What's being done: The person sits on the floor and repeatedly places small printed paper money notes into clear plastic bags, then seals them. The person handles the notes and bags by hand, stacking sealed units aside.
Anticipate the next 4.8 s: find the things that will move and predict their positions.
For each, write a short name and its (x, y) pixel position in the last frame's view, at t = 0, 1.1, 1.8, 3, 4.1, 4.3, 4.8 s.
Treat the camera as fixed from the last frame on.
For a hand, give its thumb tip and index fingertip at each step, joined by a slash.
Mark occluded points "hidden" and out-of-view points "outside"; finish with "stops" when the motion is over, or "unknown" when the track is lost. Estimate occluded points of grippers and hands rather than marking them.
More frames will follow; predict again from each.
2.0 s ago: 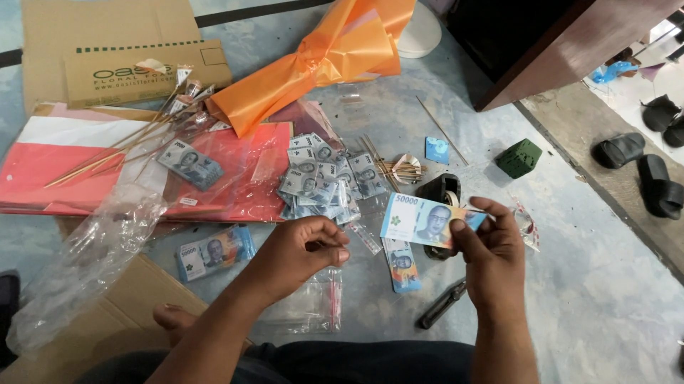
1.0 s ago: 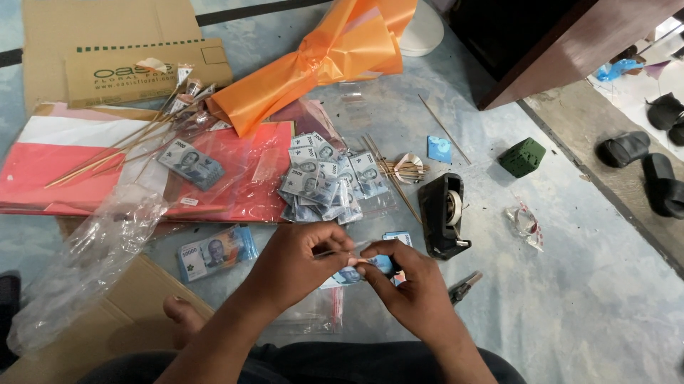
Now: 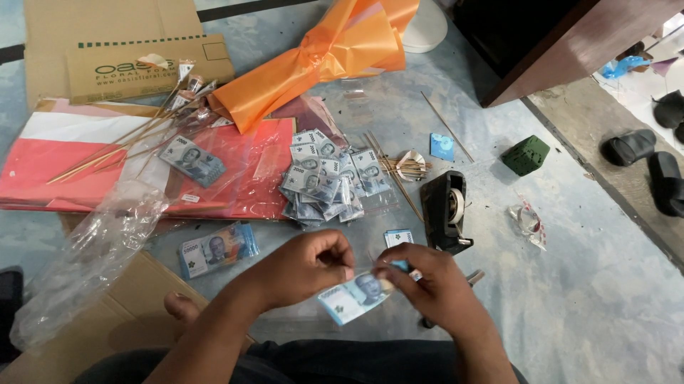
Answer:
blue 50000 paper note: (367, 290) (408, 261) (360, 269) (329, 279) (331, 280) (331, 279) (332, 269)
clear plastic sleeve: (348, 274) (338, 283) (325, 288) (329, 279) (334, 277) (334, 276) (334, 267)
left hand: (352, 274)/(350, 270) (347, 273)/(351, 269) (342, 277)/(343, 276) (350, 262)/(343, 241) (354, 256)/(351, 242) (355, 257)/(349, 242) (354, 246)/(353, 239)
right hand: (381, 274)/(379, 266) (436, 241)/(437, 239) (400, 247)/(395, 238) (376, 269)/(374, 248) (370, 273)/(377, 229) (367, 274)/(368, 243) (375, 255)/(375, 239)

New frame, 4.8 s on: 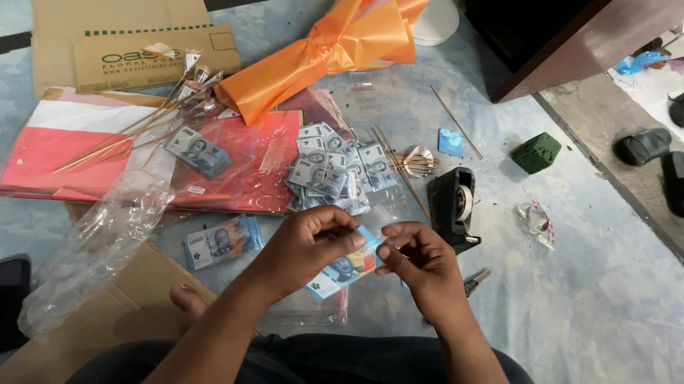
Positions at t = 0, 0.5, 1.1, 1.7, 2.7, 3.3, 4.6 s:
blue 50000 paper note: (339, 263) (360, 240) (357, 266) (363, 276) (367, 281) (364, 273) (362, 262)
clear plastic sleeve: (341, 262) (360, 240) (358, 263) (363, 273) (367, 279) (364, 272) (362, 261)
left hand: (362, 241)/(361, 234) (379, 253)/(365, 223) (367, 243)/(379, 238) (364, 239)/(371, 238) (367, 246)/(370, 226) (365, 246)/(364, 225) (357, 236)/(348, 219)
right hand: (382, 251)/(383, 235) (401, 238)/(404, 236) (390, 247)/(392, 230) (395, 246)/(401, 226) (401, 254)/(409, 235) (467, 230)/(471, 236) (429, 247)/(420, 243)

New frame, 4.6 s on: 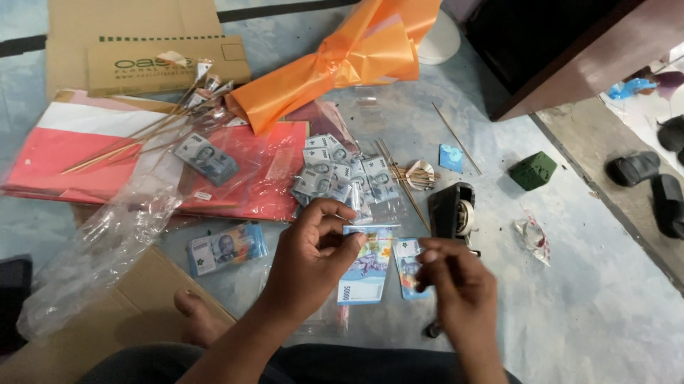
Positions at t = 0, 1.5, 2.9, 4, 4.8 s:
blue 50000 paper note: (366, 265) (410, 252) (431, 265) (400, 203) (242, 238)
clear plastic sleeve: (366, 263) (410, 252) (431, 265) (400, 203) (242, 238)
left hand: (362, 239)/(354, 223) (383, 255)/(375, 260) (369, 248)/(363, 252) (357, 238)/(350, 204) (216, 227)/(214, 230)
right hand: (428, 253)/(420, 249) (375, 263)/(372, 271) (408, 252)/(409, 257) (378, 260)/(380, 251) (352, 262)/(354, 249)

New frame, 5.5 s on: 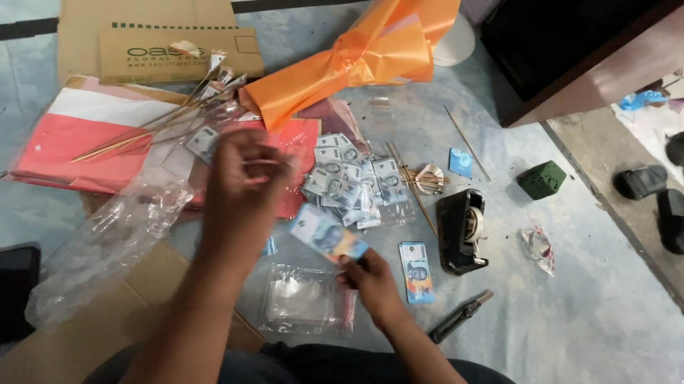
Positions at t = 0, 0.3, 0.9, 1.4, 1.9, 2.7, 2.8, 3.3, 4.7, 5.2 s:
blue 50000 paper note: (329, 236) (230, 245) (245, 253) stops
clear plastic sleeve: (329, 236) (230, 245) (245, 253) stops
blue 50000 paper note: (417, 272) (417, 272) (417, 272) (417, 272) (417, 272) (417, 272) (417, 272) (417, 272) (472, 219) (435, 249)
clear plastic sleeve: (309, 301) (309, 301) (309, 301) (309, 301) (309, 301) (318, 297) (319, 295) (368, 273) (366, 238) (365, 227)
left hand: (292, 164)/(267, 139) (234, 152)/(223, 146) (245, 155)/(236, 150) (258, 163)/(245, 157) (318, 229)/(307, 209) (320, 268)/(310, 232) (321, 269)/(312, 234) (360, 275)/(367, 274) (366, 251)/(361, 242) (355, 246)/(341, 243)
right hand: (343, 262)/(342, 249) (264, 261)/(262, 255) (411, 281)/(421, 277) (355, 274)/(365, 295) (345, 294)/(363, 287) (362, 277)/(359, 273) (363, 275)/(360, 271) (414, 247)/(409, 236) (485, 235)/(485, 239) (450, 260)/(451, 255)

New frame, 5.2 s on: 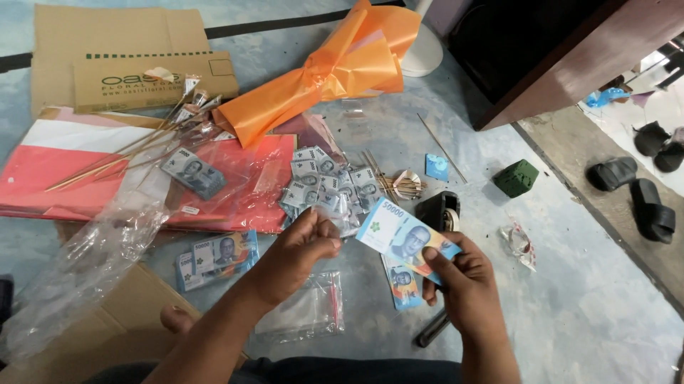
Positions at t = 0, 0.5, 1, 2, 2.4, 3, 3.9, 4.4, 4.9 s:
blue 50000 paper note: (410, 241) (405, 234) (403, 263) (371, 296) (359, 303) (333, 295) (316, 287) stops
clear plastic sleeve: (340, 221) (343, 230) (324, 270) (321, 301) (325, 306) (323, 299) (316, 287) stops
left hand: (336, 243)/(322, 241) (337, 246)/(338, 211) (336, 264)/(334, 257) (340, 297)/(341, 286) (343, 307)/(348, 293) (342, 286)/(344, 276) (345, 274)/(344, 261) (347, 272)/(343, 256) (350, 272)/(346, 255)
right hand: (427, 252)/(429, 248) (419, 246)/(419, 244) (423, 265)/(420, 260) (389, 289)/(386, 286) (374, 292)/(374, 294) (367, 289)/(364, 282) (368, 287)/(359, 275) (365, 294)/(358, 266) (359, 294)/(354, 266)

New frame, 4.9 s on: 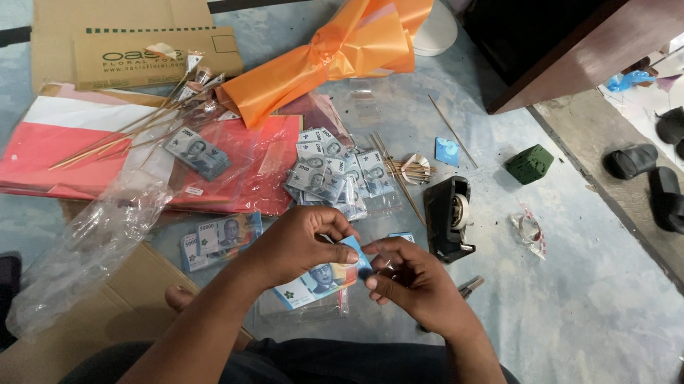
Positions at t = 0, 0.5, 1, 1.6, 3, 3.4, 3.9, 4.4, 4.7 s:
blue 50000 paper note: (323, 274) (331, 272) (337, 273) (383, 251) (366, 258) (357, 259) (352, 262) (361, 243) (380, 214)
clear plastic sleeve: (325, 273) (335, 269) (342, 270) (388, 246) (373, 256) (364, 258) (359, 263) (367, 244) (385, 217)
left hand: (359, 259)/(355, 242) (357, 246)/(361, 229) (356, 247)/(359, 229) (366, 257)/(367, 235) (349, 260)/(353, 254) (348, 254)/(352, 249) (351, 252)/(358, 223) (354, 225)/(355, 198) (321, 210)/(328, 149)
right hand: (368, 281)/(364, 253) (372, 268)/(370, 244) (377, 261)/(371, 241) (421, 239)/(427, 230) (459, 247)/(414, 238) (415, 254)/(406, 244) (410, 267)/(403, 270) (407, 256)/(406, 268) (425, 242)/(417, 237)

